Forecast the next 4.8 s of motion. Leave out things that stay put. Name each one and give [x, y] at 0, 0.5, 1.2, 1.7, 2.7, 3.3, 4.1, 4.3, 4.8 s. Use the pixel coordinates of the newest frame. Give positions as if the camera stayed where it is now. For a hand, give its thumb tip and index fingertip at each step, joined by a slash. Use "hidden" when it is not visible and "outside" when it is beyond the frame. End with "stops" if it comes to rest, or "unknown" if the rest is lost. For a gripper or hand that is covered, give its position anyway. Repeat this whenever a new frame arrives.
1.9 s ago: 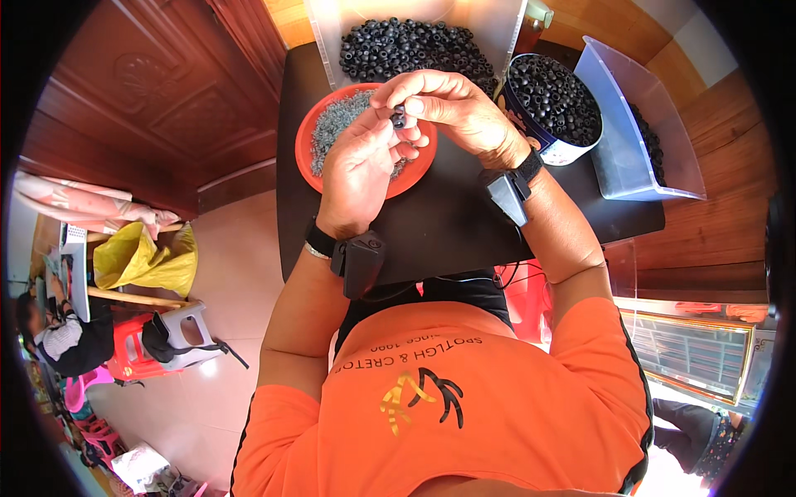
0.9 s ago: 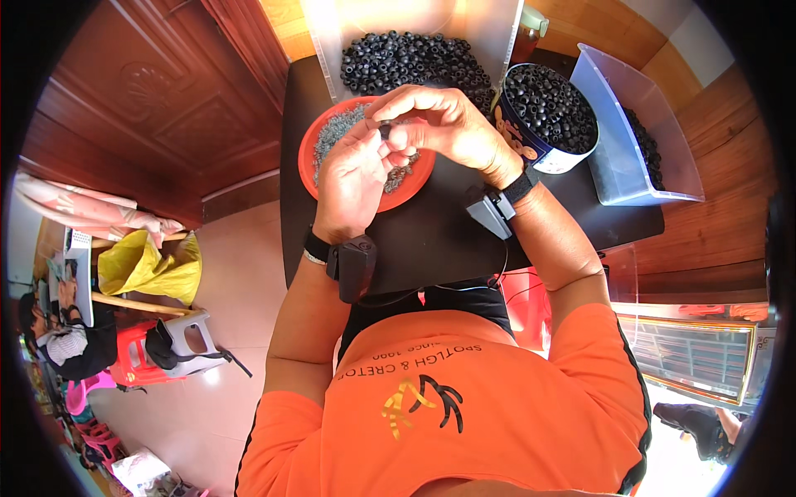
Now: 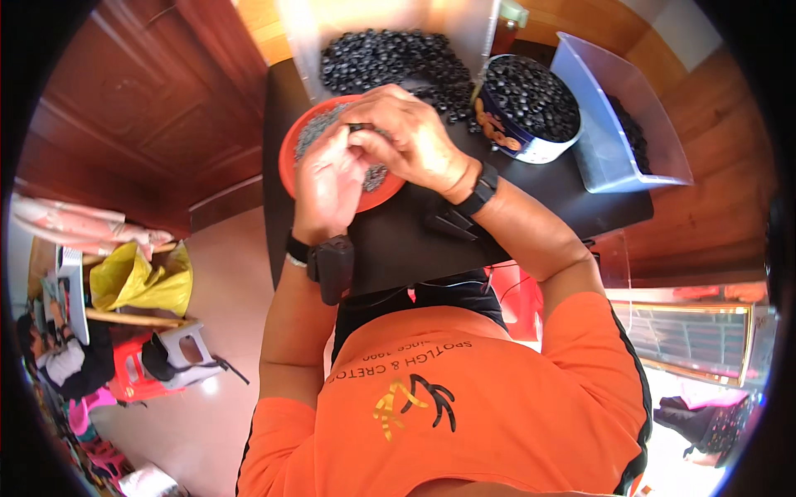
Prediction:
black plastic cap: hidden hidden hidden [401, 92] [363, 122] stops
left hand: [335, 127]/[366, 113] [335, 124]/[358, 125] [331, 124]/[351, 126] [317, 123]/[333, 124] [339, 126]/[363, 122] [340, 125]/[362, 111] [340, 124]/[356, 114] [339, 126]/[358, 113] [343, 126]/[364, 115]
right hand: [355, 138]/[351, 119] [633, 54]/[638, 42] [437, 93]/[435, 94] [414, 93]/[413, 88] [371, 135]/[348, 100] [366, 141]/[351, 120] stops

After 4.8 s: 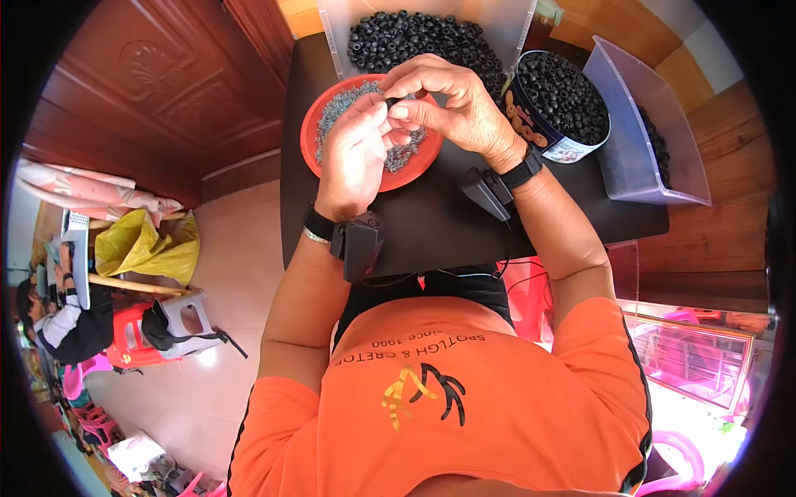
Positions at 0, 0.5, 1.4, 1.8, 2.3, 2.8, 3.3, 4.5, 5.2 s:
black plastic cap: [392, 103] [368, 97] [385, 103] [384, 102] [384, 103] [388, 105] [357, 95] [360, 96] [381, 106]
small black plastic insert: hidden hidden [426, 74] [391, 100] [394, 97] [406, 88] hidden hidden hidden
left hand: [375, 104]/[398, 95] [353, 98]/[370, 102] [368, 103]/[379, 105] [368, 101]/[390, 100] [368, 101]/[384, 103] [370, 107]/[389, 106] [338, 95]/[357, 96] [345, 95]/[362, 97] [372, 105]/[390, 105]
right hand: [396, 120]/[391, 100] [462, 54]/[460, 48] [432, 76]/[419, 66] [403, 101]/[388, 92] [405, 109]/[391, 91] [413, 91]/[404, 83] [451, 86]/[450, 84] [408, 111]/[402, 103] [392, 107]/[380, 100]

